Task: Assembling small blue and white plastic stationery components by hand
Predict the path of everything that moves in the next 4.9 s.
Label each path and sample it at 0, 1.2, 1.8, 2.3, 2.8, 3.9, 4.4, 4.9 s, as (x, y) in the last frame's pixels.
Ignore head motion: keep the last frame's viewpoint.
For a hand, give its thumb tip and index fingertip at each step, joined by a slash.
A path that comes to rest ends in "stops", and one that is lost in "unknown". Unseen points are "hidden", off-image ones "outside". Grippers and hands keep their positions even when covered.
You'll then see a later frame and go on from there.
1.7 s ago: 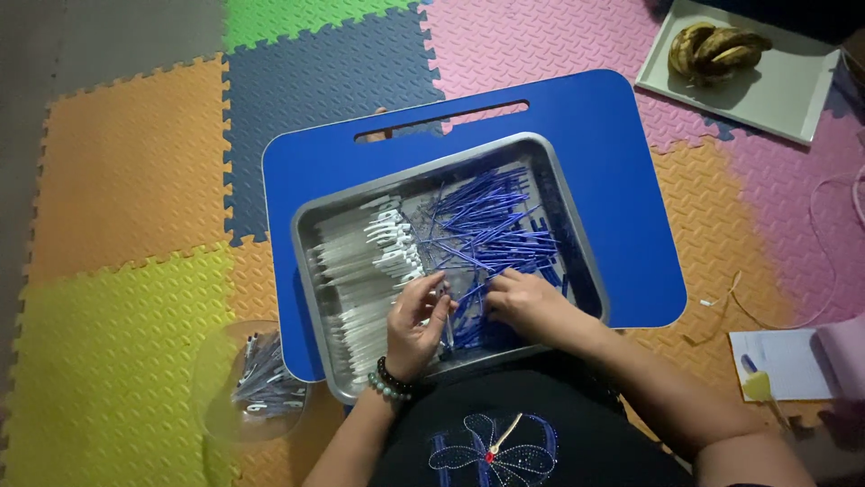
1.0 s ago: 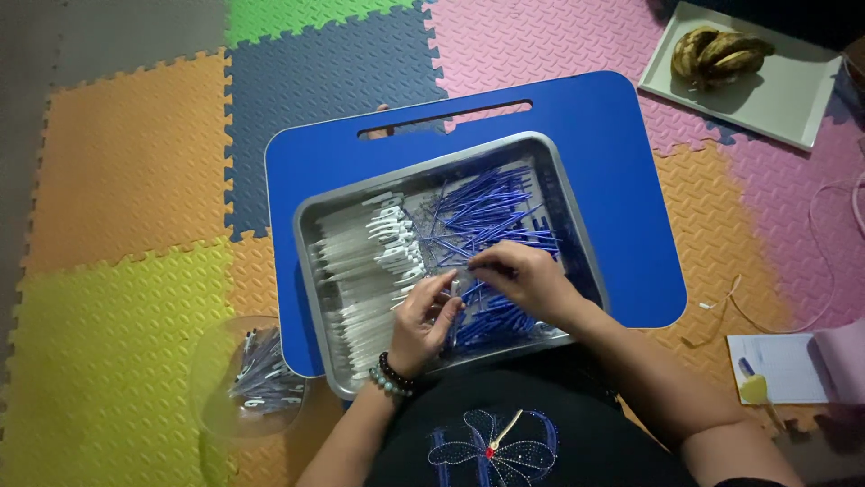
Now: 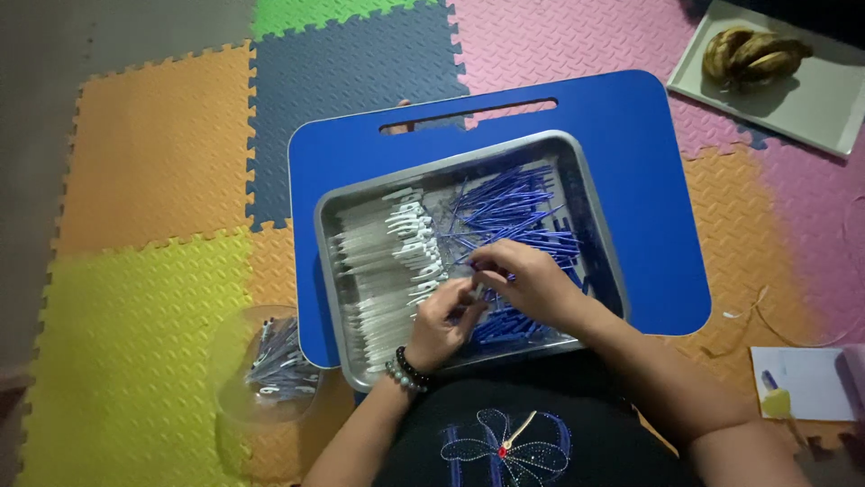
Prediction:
clear pen barrel with white clip: (476, 292) (484, 273) (477, 274) (473, 264) (475, 261) (481, 264) (239, 333) hidden
left hand: (486, 306)/(481, 281) (478, 303)/(481, 284) (468, 303)/(474, 285) (460, 292)/(467, 273) (460, 292)/(466, 272) (468, 293)/(478, 273) (224, 357)/(231, 350) (363, 311)/(370, 304)
right hand: (479, 277)/(468, 261) (490, 244)/(502, 195) (502, 221)/(507, 212) (498, 222)/(497, 231) (496, 224)/(495, 235) (495, 217)/(513, 249) (506, 266)/(499, 265) (504, 268)/(515, 272)

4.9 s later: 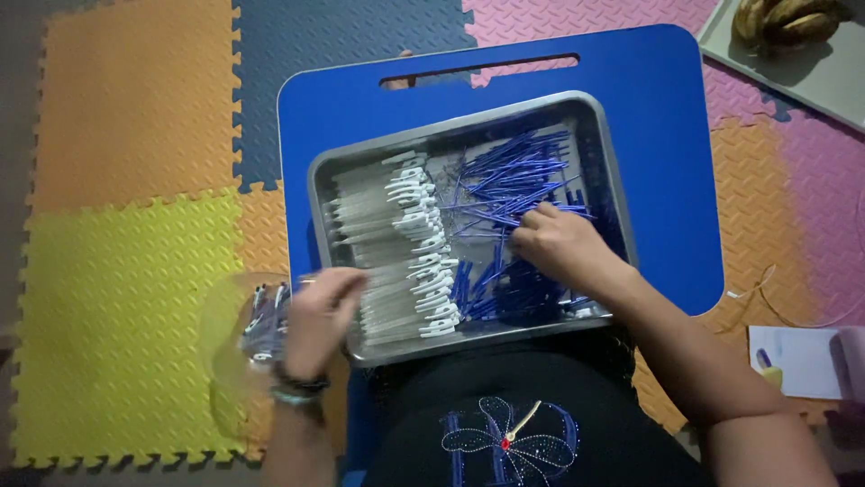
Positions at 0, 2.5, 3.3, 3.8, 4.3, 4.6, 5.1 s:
clear pen barrel with white clip: hidden (514, 243) (482, 263) (454, 258) (454, 264) (458, 266) (462, 270)
left hand: (363, 286)/(370, 278) (515, 267)/(510, 245) (491, 280)/(488, 258) (460, 274)/(458, 251) (454, 279)/(453, 251) (459, 283)/(458, 253) (462, 286)/(464, 257)

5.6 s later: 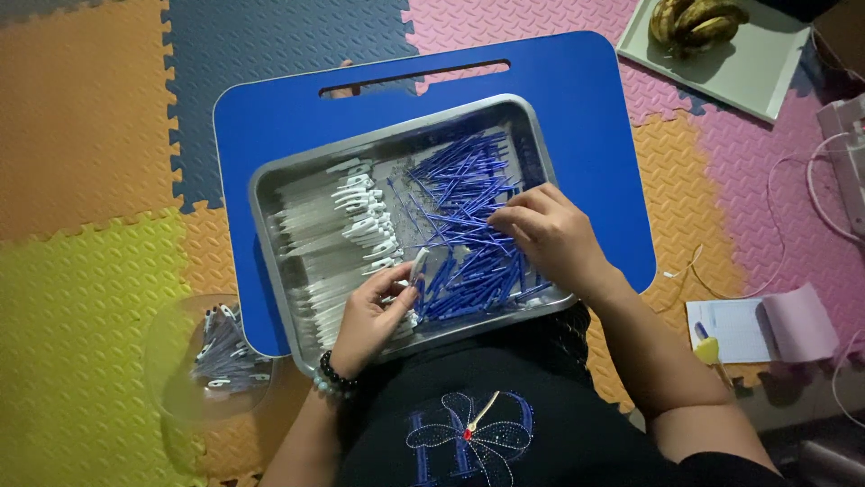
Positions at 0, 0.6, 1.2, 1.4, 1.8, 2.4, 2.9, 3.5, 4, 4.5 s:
clear pen barrel with white clip: (415, 273) (416, 276) (409, 274) (403, 268) (413, 274) (426, 282) (429, 283) (427, 282) (422, 283) (316, 289)
short blue pen plunger: hidden hidden hidden hidden (437, 243) (442, 248) (442, 250) hidden hidden (300, 241)
left hand: (414, 288)/(416, 261) (417, 293)/(419, 266) (408, 290)/(409, 264) (404, 285)/(404, 257) (413, 289)/(412, 262) (423, 300)/(425, 270) (428, 304)/(430, 274) (427, 303)/(428, 278) (416, 305)/(418, 281) (321, 291)/(298, 255)
right hand: (506, 220)/(495, 219) (506, 215)/(494, 218) (449, 251)/(450, 256) (453, 253)/(456, 258) (453, 242)/(449, 233) (450, 236)/(446, 223) (445, 244)/(440, 239) (439, 254)/(440, 255) (434, 255)/(431, 254) (435, 262)/(443, 261)

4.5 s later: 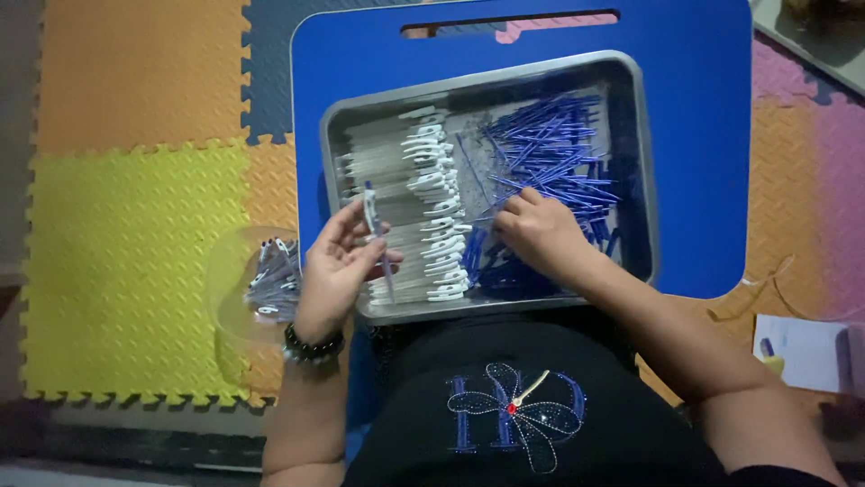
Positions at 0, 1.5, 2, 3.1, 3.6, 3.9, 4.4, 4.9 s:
clear pen barrel with white clip: (377, 237) (193, 251) (192, 267) hidden hidden hidden hidden hidden
clear pen barrel with white clip: hidden hidden hidden hidden (487, 218) (493, 221) (507, 240) (502, 221)
left hand: (382, 240)/(362, 200) (202, 248)/(139, 224) (202, 269)/(153, 246) (409, 242)/(416, 221) (488, 241)/(486, 191) (489, 249)/(499, 200) (500, 259)/(516, 213) (495, 258)/(509, 212)
right hand: (496, 229)/(506, 228) (542, 218)/(537, 208) (538, 210)/(535, 192) (532, 220)/(529, 211) (532, 208)/(525, 197) (527, 215)/(521, 208) (547, 209)/(529, 211) (541, 208)/(525, 209)

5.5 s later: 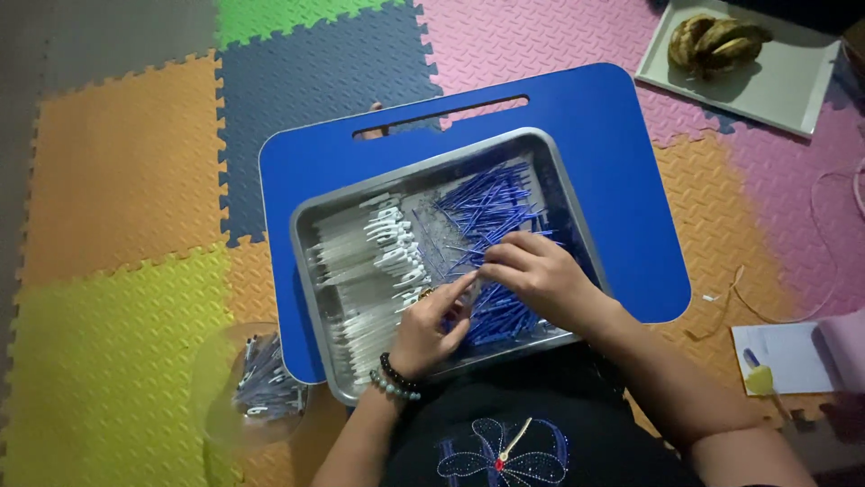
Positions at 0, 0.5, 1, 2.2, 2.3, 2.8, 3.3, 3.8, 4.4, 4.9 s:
clear pen barrel with white clip: (472, 289) (463, 287) (427, 278) (459, 296) (462, 297) (447, 288) (450, 290) (451, 291) (452, 293) (457, 282)
left hand: (467, 319)/(476, 274) (465, 314)/(465, 270) (437, 293)/(414, 251) (466, 307)/(463, 271) (468, 310)/(466, 273) (452, 299)/(439, 257) (456, 299)/(452, 273) stops
right hand: (493, 270)/(483, 272) (483, 276)/(470, 272) (506, 256)/(513, 250) (526, 215)/(512, 224) (510, 217)/(500, 222) (495, 261)/(503, 264) (486, 255)/(482, 246) (485, 255)/(482, 250) (462, 245)/(460, 228) (470, 234)/(468, 225)

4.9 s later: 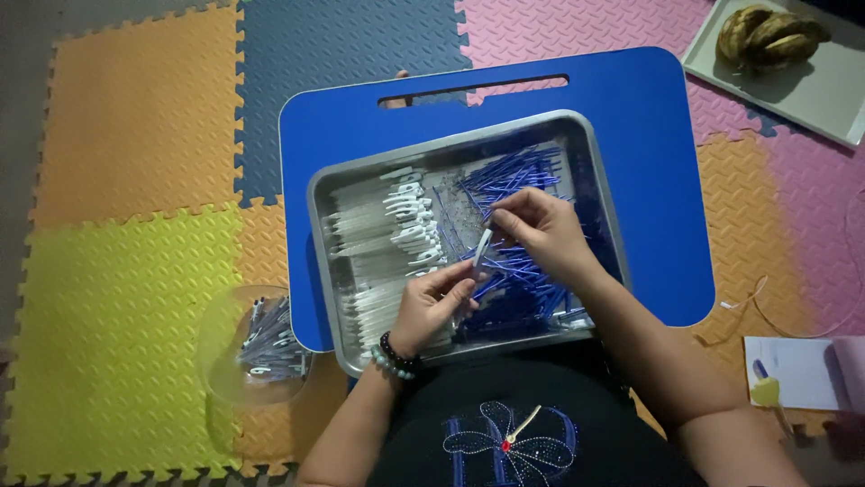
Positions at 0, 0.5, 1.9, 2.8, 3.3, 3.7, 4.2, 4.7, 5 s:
clear pen barrel with white clip: (476, 265) (475, 267) (477, 273) (474, 276) (475, 279) (473, 277) (474, 278) (474, 289) (475, 301)
left hand: (472, 283)/(474, 258) (470, 283)/(473, 263) (475, 289)/(479, 269) (469, 301)/(473, 278) (470, 296)/(473, 275) (466, 297)/(475, 279) (466, 298)/(474, 277) (466, 305)/(477, 286) (467, 315)/(478, 296)
right hand: (495, 217)/(493, 207) (491, 223)/(491, 224) (486, 228)/(495, 235) (494, 235)/(509, 259) (487, 237)/(507, 268) (493, 238)/(506, 254) (495, 232)/(514, 262) (504, 250)/(503, 255) (507, 263)/(500, 263)

